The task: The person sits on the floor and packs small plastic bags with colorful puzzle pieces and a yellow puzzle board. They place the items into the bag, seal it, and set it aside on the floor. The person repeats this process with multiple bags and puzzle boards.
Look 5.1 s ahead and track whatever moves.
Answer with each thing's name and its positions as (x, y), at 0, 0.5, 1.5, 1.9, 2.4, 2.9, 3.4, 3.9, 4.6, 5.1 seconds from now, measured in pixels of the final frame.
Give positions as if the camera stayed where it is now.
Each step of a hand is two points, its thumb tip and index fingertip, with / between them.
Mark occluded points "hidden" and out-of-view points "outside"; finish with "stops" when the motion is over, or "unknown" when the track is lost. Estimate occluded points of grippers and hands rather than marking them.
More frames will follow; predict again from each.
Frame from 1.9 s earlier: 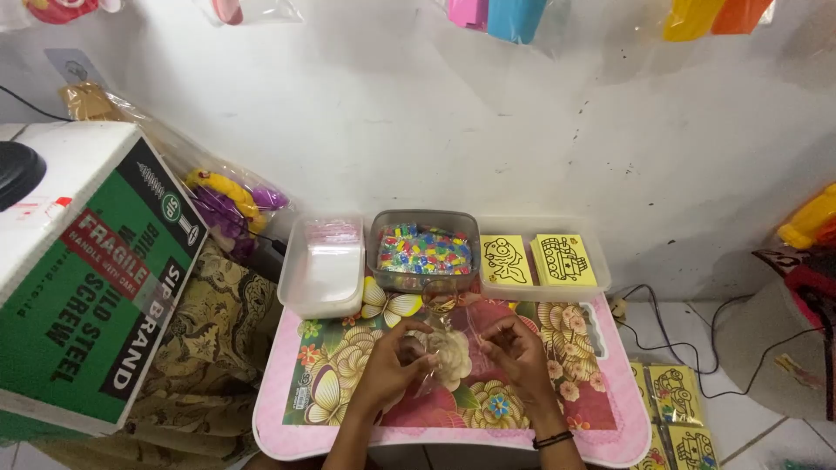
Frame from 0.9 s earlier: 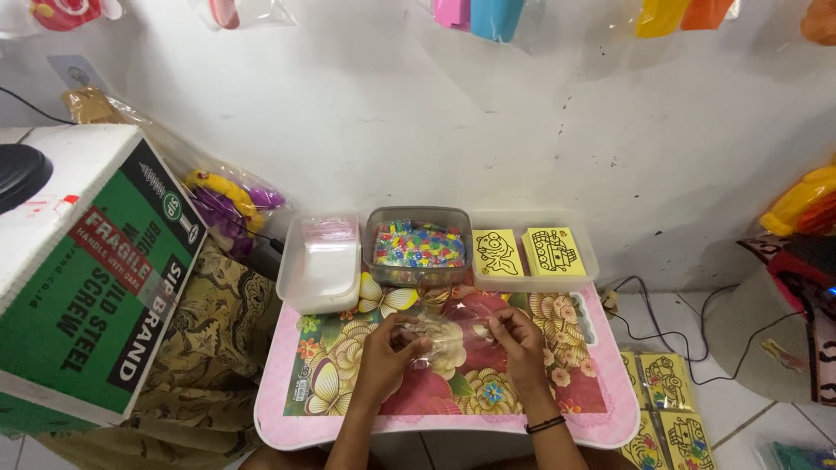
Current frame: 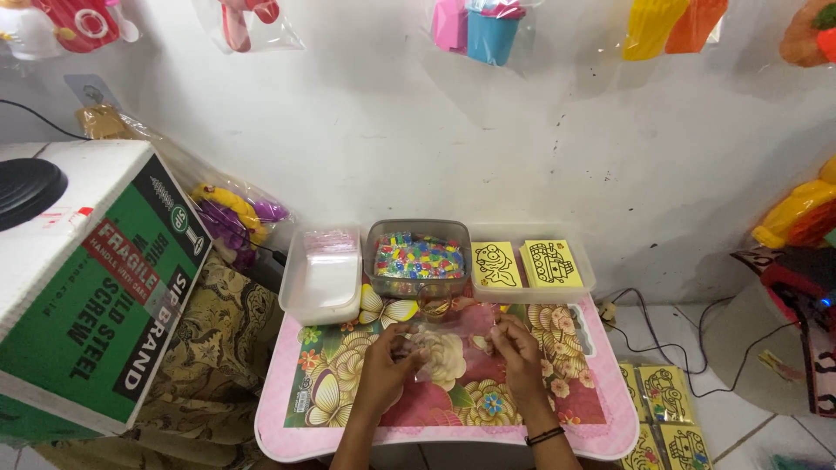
yellow puzzle board with tank drawing: (551, 262) (551, 262) (551, 262) (551, 262) (551, 262) (551, 262) (551, 262) (549, 255) (540, 318) (527, 328)
right hand: (494, 332)/(487, 342) (507, 331)/(488, 321) (497, 332)/(485, 341) (499, 330)/(476, 334) (497, 332)/(482, 331) (523, 267)/(527, 272) (543, 268)/(561, 263) (557, 265)/(562, 269) (578, 323)/(564, 301) (546, 344)/(553, 331)

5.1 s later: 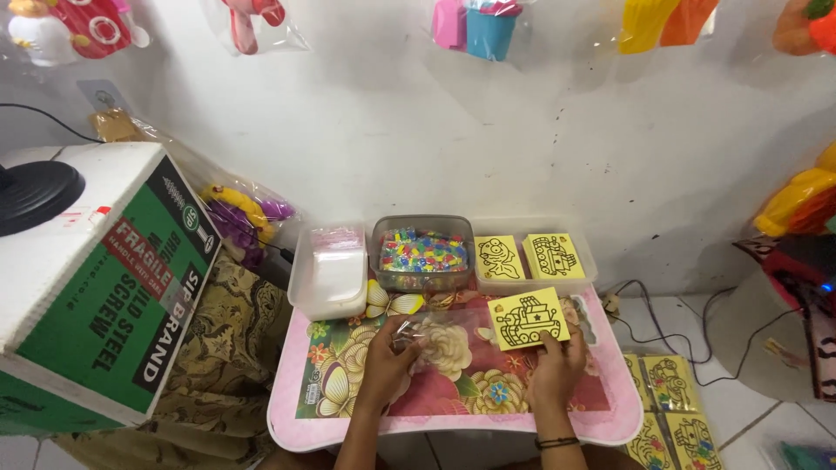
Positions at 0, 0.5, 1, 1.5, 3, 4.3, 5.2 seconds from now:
yellow puzzle board with tank drawing: (528, 319) (519, 318) (520, 323) (516, 324) (518, 325) (514, 332) (510, 339)
right hand: (547, 335)/(554, 323) (539, 346)/(557, 324) stops

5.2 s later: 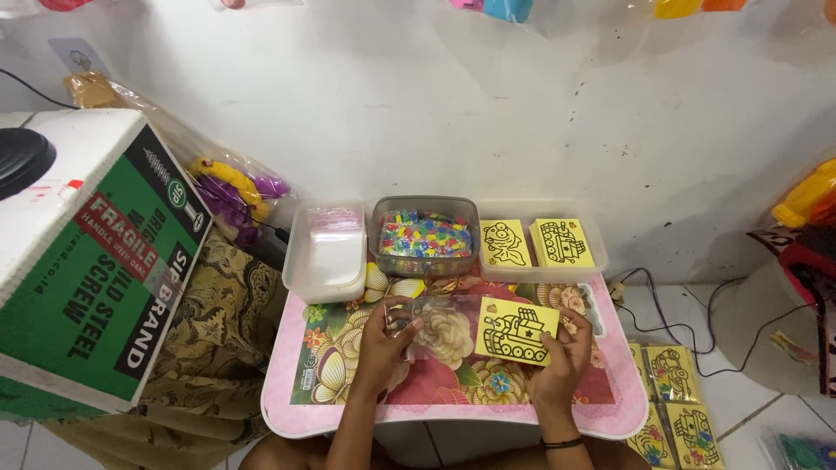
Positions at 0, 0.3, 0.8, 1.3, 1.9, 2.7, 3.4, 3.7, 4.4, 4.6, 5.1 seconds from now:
clear plastic bag: (441, 324) (442, 327) (434, 339) (448, 335) (461, 331) (454, 332) (456, 329) (456, 335) (451, 338) (452, 336) (458, 332)
yellow puzzle board with tank drawing: (517, 330) (511, 334) (488, 332) (475, 339) (465, 331) (438, 330) (432, 329) stops
left hand: (419, 326)/(410, 302) (420, 326)/(409, 302) (427, 334)/(427, 307) (428, 334)/(429, 307) (434, 335)/(436, 327) (427, 330)/(427, 321) (419, 329)/(423, 316) stops
right hand: (544, 340)/(562, 308) (541, 339)/(556, 313) (515, 332)/(527, 315) (493, 338)/(501, 317) (503, 334)/(515, 309) (487, 347)/(500, 300) (544, 324)/(558, 310) (476, 281)/(475, 260) (435, 279)/(433, 278) (477, 274)/(474, 267) (526, 345)/(524, 332)

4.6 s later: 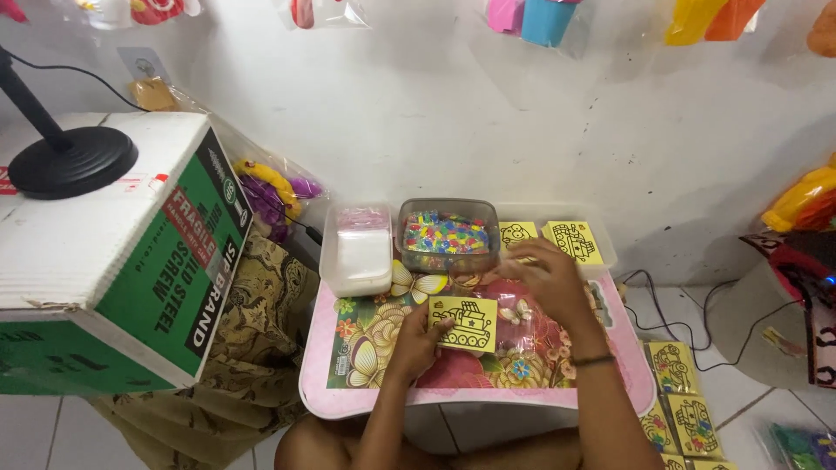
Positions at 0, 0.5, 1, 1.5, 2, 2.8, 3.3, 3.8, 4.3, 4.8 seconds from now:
left hand: (450, 321)/(451, 314) (449, 320)/(451, 309) (446, 313)/(446, 302) (449, 316)/(445, 294) (449, 320)/(443, 296) (446, 316)/(440, 295) (446, 316)/(441, 297) (447, 316)/(442, 296) (449, 317)/(443, 295) (435, 306)/(440, 291)
right hand: (509, 265)/(505, 259) (549, 334)/(545, 322) (490, 321)/(492, 310) (483, 321)/(486, 314) (483, 332)/(482, 330) (479, 332)/(477, 322) (481, 331)/(476, 305) (495, 316)/(487, 299) (510, 306)/(492, 308) (492, 319)/(485, 313)

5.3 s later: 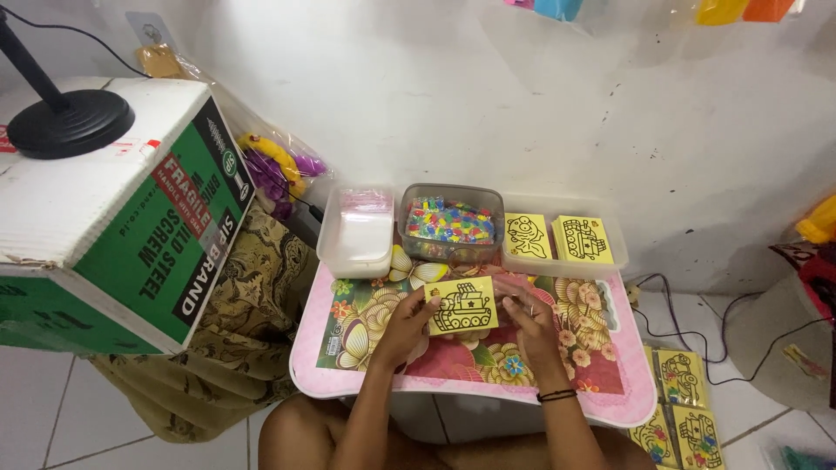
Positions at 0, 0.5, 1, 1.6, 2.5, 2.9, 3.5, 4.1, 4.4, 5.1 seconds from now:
left hand: (436, 302)/(444, 285) (434, 302)/(444, 284) (436, 300)/(445, 283) (439, 300)/(449, 283) (437, 303)/(445, 285) (443, 301)/(451, 283) (439, 303)/(449, 291) (436, 302)/(443, 300) stops
right hand: (506, 297)/(495, 281) (507, 299)/(500, 287) (501, 298)/(492, 285) (490, 306)/(495, 277) (495, 304)/(495, 289) (491, 302)/(491, 309) (488, 305)/(486, 315) (529, 293)/(519, 280) (546, 293)/(524, 283) (465, 207)/(454, 201)

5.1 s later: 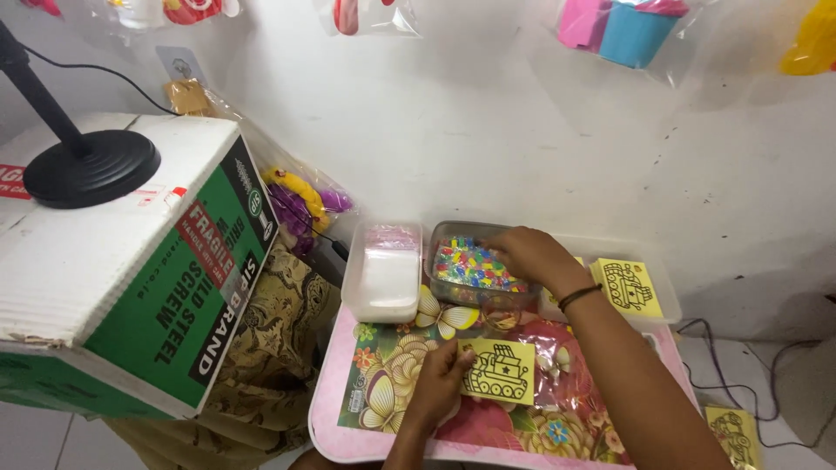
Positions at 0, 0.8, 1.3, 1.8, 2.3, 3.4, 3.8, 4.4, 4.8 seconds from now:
small bunch of colorful puzzle pieces: hidden (491, 257) (504, 253) (593, 284) (583, 368) (499, 360) (502, 357) (497, 365) (494, 364)
right hand: (501, 255)/(488, 247) (501, 272)/(496, 270) (510, 251)/(499, 247) (587, 287)/(579, 285) (598, 370)/(587, 362) (518, 367)/(522, 339) (525, 366)/(522, 339) (504, 370)/(525, 373) (517, 375)/(512, 366)

